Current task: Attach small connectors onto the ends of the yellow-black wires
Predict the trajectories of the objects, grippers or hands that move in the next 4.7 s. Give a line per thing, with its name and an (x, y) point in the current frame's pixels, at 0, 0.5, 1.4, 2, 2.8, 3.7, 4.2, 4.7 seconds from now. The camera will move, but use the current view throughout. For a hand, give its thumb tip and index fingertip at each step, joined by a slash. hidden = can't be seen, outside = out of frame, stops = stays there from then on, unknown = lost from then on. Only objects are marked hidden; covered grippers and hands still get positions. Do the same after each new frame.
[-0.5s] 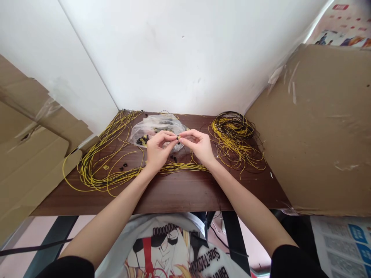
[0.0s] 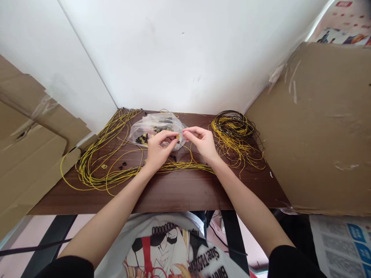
yellow-black wire pair: (176, 157) (174, 157) (154, 160) (168, 158) (169, 161) (170, 161) (170, 159) (170, 156)
small black connector: hidden hidden (176, 138) (167, 138) (166, 138) (167, 140) (166, 138) (165, 135)
left hand: (179, 140)/(180, 136) (171, 137)/(174, 133) (157, 143)/(164, 144) (163, 141)/(167, 138) (164, 142)/(167, 139) (166, 142)/(168, 139) (164, 141)/(167, 138) (163, 139)/(164, 133)
right hand: (184, 133)/(183, 132) (201, 137)/(198, 138) (182, 137)/(174, 139) (170, 141)/(169, 140) (167, 141)/(166, 140) (168, 141)/(166, 141) (167, 141)/(167, 139) (167, 138)/(167, 137)

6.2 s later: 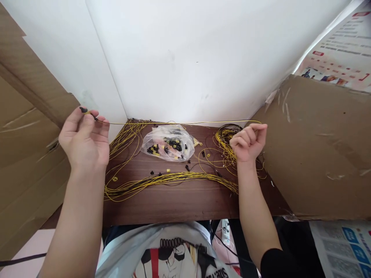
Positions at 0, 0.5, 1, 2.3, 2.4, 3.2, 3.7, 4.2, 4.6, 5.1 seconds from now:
yellow-black wire pair: (183, 123) (189, 149) (151, 216) (136, 208) (136, 209) (127, 221) (119, 222) (123, 220) (125, 217) (121, 209)
small black connector: (83, 110) (126, 118) (132, 121) (109, 122) (107, 123) (111, 125) (110, 125) (122, 126) (149, 135) (148, 134)
small yellow connector: (115, 178) (115, 178) (115, 178) (115, 178) (115, 178) (108, 174) hidden hidden hidden hidden
small black connector: (152, 172) (152, 172) (152, 172) (146, 175) (145, 178) hidden hidden hidden hidden hidden
left hand: (95, 116)/(86, 109) (129, 124)/(127, 118) (137, 126)/(135, 121) (112, 128)/(111, 123) (112, 128)/(111, 123) (114, 131)/(114, 124) (113, 131)/(112, 125) (126, 131)/(125, 126) (151, 137)/(151, 134) (150, 137)/(151, 134)
right hand: (262, 124)/(263, 129) (282, 167)/(277, 182) (168, 170)/(162, 168) (149, 175)/(147, 178) (149, 176)/(148, 179) (108, 179)/(108, 181) (121, 175)/(120, 175) (173, 141)/(169, 141) (159, 116)/(158, 118) (152, 116)/(150, 119)

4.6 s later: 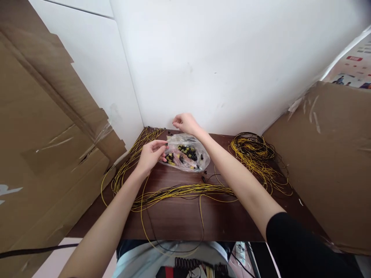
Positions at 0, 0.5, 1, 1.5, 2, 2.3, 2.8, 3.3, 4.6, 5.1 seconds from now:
yellow-black wire pair: (144, 230) (141, 221) stops
left hand: (169, 147)/(168, 143) (169, 147)/(169, 144) (169, 148)/(170, 144) (171, 148)/(171, 145) (171, 148)/(171, 145) (169, 147)/(169, 143) (169, 147)/(169, 143) (169, 147)/(169, 143) (160, 145)/(161, 141) (161, 145)/(161, 141)
right hand: (175, 125)/(174, 126) (167, 124)/(165, 127) (175, 117)/(174, 119) (167, 127)/(163, 126) (168, 130)/(168, 129) (171, 131)/(171, 131) (177, 129)/(176, 130) (173, 123)/(172, 125) (152, 128)/(152, 130) (155, 131)/(156, 131)

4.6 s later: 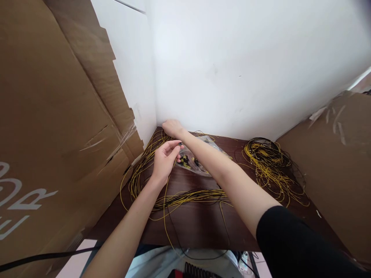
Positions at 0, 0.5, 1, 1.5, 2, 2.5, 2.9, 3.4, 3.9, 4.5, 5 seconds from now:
small black connector: (180, 144) (180, 143) (180, 143) (180, 143) (187, 154) (180, 148) (183, 148) (181, 146) (184, 147) (189, 150) (189, 149)
right hand: (166, 127)/(165, 130) (168, 130)/(168, 131) (172, 129)/(171, 129) (180, 118)/(179, 121) (205, 151)/(205, 154) (222, 155)/(221, 155) (220, 180)/(221, 177) (228, 176)/(224, 173) (216, 156)/(214, 153) (231, 157)/(229, 156) (240, 169)/(239, 170)

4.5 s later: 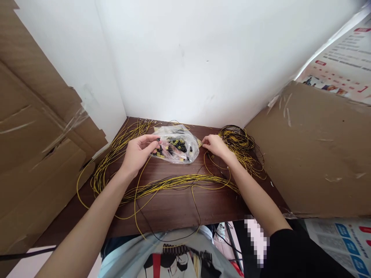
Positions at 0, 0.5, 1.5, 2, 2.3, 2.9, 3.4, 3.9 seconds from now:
yellow-black wire pair: (136, 218) (136, 217) (137, 219) (137, 221) (137, 222) (137, 222) (137, 223) (163, 215)
small black connector: (158, 139) (159, 139) (159, 139) (160, 142) (158, 139) (159, 140) (159, 141) (172, 145)
left hand: (161, 142)/(160, 138) (161, 142)/(161, 138) (161, 143)/(160, 138) (162, 145)/(162, 141) (161, 143)/(161, 138) (162, 143)/(162, 138) (162, 145)/(162, 139) (176, 150)/(176, 143)
right hand: (204, 145)/(203, 145) (212, 156)/(211, 156) (208, 152)/(208, 150) (191, 139)/(191, 133) (217, 157)/(217, 159) (227, 171)/(226, 173) (223, 173)/(224, 172) (182, 167)/(175, 158)

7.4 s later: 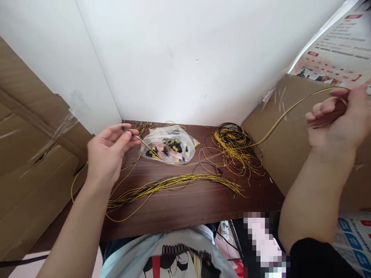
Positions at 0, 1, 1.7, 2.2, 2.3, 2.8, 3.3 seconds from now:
yellow-black wire pair: (238, 151) (199, 129) (201, 157) (215, 152) (217, 152) (210, 152) (210, 152)
small black connector: (124, 128) (187, 124) hidden hidden hidden hidden hidden
left hand: (134, 134)/(131, 128) (191, 128)/(193, 126) (185, 180)/(189, 180) (181, 178)/(188, 172) (181, 179)/(187, 174) (178, 179)/(186, 177) (180, 180)/(189, 178)

